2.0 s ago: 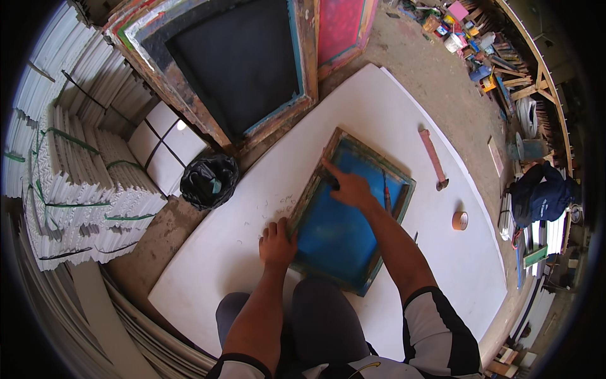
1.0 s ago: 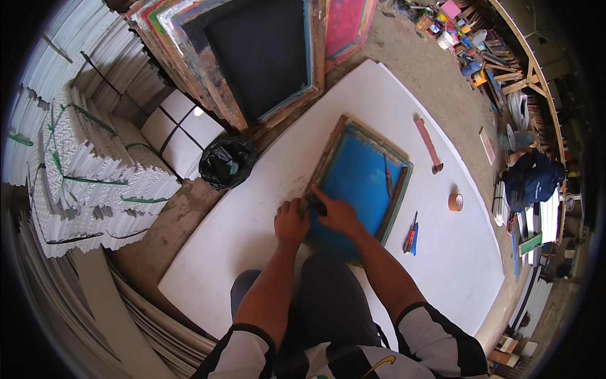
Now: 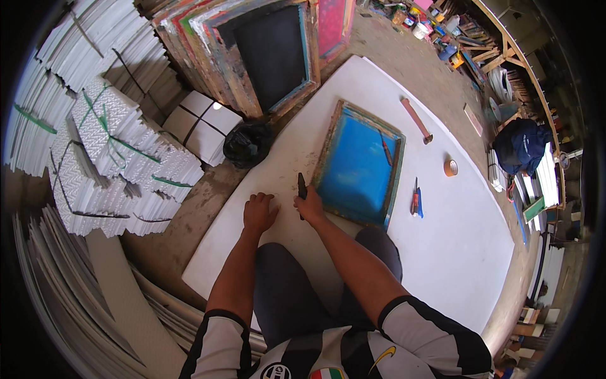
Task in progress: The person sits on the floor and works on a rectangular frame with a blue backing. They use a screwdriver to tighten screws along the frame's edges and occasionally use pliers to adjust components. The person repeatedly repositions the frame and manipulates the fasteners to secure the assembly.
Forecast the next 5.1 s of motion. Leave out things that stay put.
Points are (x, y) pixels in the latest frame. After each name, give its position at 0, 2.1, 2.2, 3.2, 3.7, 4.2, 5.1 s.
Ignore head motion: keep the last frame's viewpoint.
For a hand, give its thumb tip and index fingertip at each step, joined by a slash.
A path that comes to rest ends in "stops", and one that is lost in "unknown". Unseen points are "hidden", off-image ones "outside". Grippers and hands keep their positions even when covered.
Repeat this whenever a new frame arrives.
wooden frame with blue screen: (358, 165) (360, 166) (359, 166) (360, 164) (376, 178) stops
black pliers: (302, 190) (375, 192) stops
left hand: (277, 208)/(273, 197) (291, 199)/(283, 181) (291, 199)/(284, 181) (296, 200)/(289, 184) (296, 198)/(278, 179) (298, 193)/(279, 177) (284, 184)/(273, 172)
right hand: (296, 195)/(303, 190) (318, 203)/(318, 203) (318, 202)/(317, 202) (316, 205)/(325, 204) (337, 208)/(344, 204) (301, 167)/(312, 149) (287, 182)/(287, 166)

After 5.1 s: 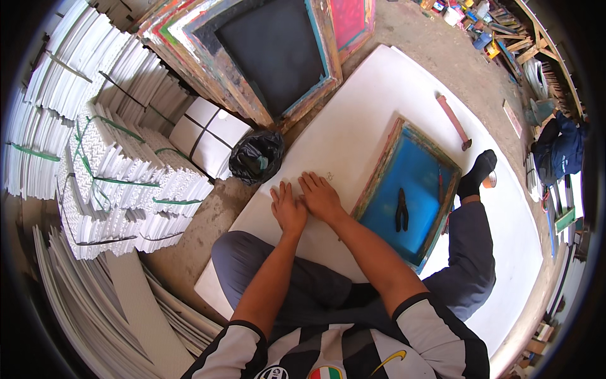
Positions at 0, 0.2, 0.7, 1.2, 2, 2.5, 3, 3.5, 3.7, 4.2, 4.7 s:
left hand: (300, 198)/(289, 184) (304, 201)/(292, 185) (304, 204)/(293, 187) (296, 208)/(293, 193) (306, 201)/(292, 193) (315, 202)/(307, 188) (303, 194)/(294, 187) (303, 195)/(297, 187) (303, 194)/(297, 187) (300, 192)/(294, 185) (272, 183)/(264, 177)
right hand: (303, 196)/(304, 178) (317, 196)/(319, 177) (320, 195)/(323, 177) (317, 212)/(319, 192) (308, 220)/(315, 199) (321, 200)/(328, 187) (312, 195)/(318, 182) (315, 194)/(317, 184) (314, 194)/(315, 190) (315, 187)/(319, 187) (283, 160)/(286, 164)

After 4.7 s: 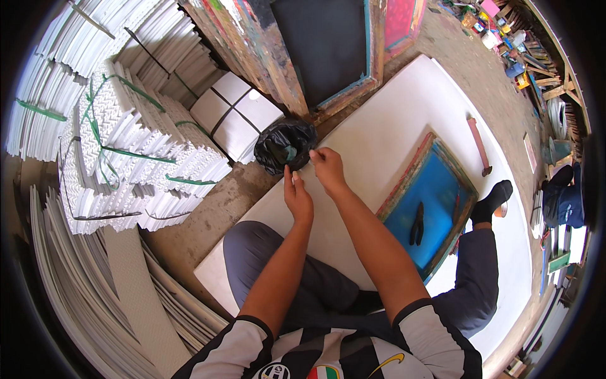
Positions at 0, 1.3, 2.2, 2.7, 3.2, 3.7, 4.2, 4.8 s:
left hand: (297, 174)/(288, 166) (336, 196)/(332, 182) (337, 195)/(334, 185) (334, 193)/(330, 184) (322, 186)/(319, 181) (322, 185)/(319, 181) (308, 177)/(310, 176) (304, 177)/(309, 176)
right hand: (311, 152)/(313, 157) (327, 212)/(352, 194) (330, 207)/(345, 187) (334, 204)/(346, 187) (338, 194)/(337, 186) (337, 190)/(339, 189) (326, 164)/(329, 165) (316, 152)/(317, 148)

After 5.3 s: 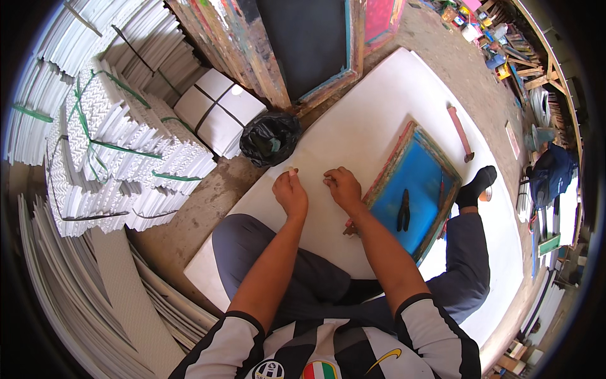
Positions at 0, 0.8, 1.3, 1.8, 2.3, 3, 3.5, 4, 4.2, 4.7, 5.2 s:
wooden frame with blue screen: (410, 192) (410, 192) (410, 192) (410, 192) (413, 199) (414, 207) stops
left hand: (292, 171)/(296, 171) (292, 172)/(297, 172) (284, 170)/(287, 169) (290, 173)/(289, 171) (346, 215)/(341, 214) (363, 196)/(354, 185) (383, 168)/(373, 153) (375, 162)/(369, 154) (375, 164)/(365, 162) (363, 169)/(363, 168) (369, 168)/(363, 165)
right hand: (327, 180)/(328, 175) (326, 180)/(329, 178) (296, 151)/(299, 150) (287, 151)/(290, 151) (367, 204)/(369, 206) (343, 223)/(346, 224) (337, 229)/(341, 232) (338, 229)/(343, 232) (338, 228)/(343, 229) (335, 225)/(340, 226) (333, 225)/(338, 225)

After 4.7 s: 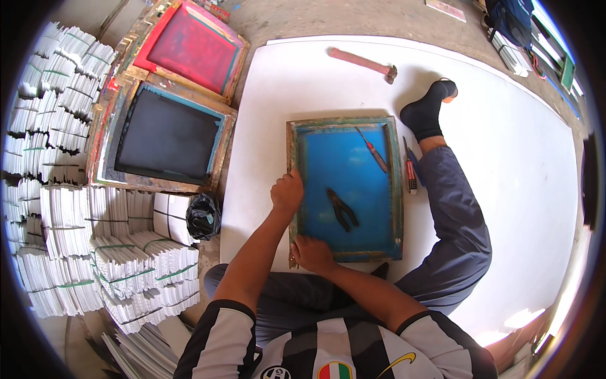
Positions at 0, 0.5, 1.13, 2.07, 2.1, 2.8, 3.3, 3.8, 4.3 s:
left hand: (294, 181)/(291, 181) (294, 177)/(288, 179) (297, 181)/(289, 185) (298, 184)/(288, 190) (298, 185)/(289, 191) (297, 187)/(290, 191) (297, 195)/(289, 200) (296, 194)/(292, 201) (300, 197)/(295, 205)
right hand: (293, 246)/(300, 244) (293, 246)/(299, 243) (294, 246)/(301, 244) (293, 246)/(301, 244) (293, 246)/(301, 244) (294, 244)/(303, 241) (294, 244)/(303, 241) (299, 219)/(305, 210) (300, 211)/(304, 211)

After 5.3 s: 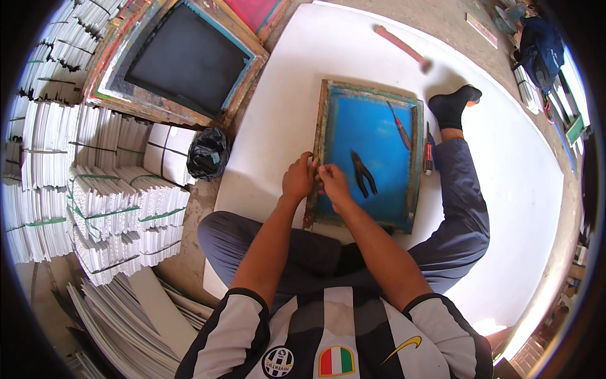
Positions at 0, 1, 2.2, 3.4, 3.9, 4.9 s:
thin strip of old tape: hidden (329, 165) (334, 111) (351, 62) (331, 97) (337, 45)
left hand: (315, 162)/(310, 155) (313, 159)/(310, 155) (320, 155)/(312, 152) (325, 138)/(317, 134) stops
right hand: (321, 168)/(318, 173) (332, 177)/(328, 185) (340, 115)/(342, 124) (352, 59)/(354, 69) (330, 97)/(332, 93) (337, 53)/(342, 57)

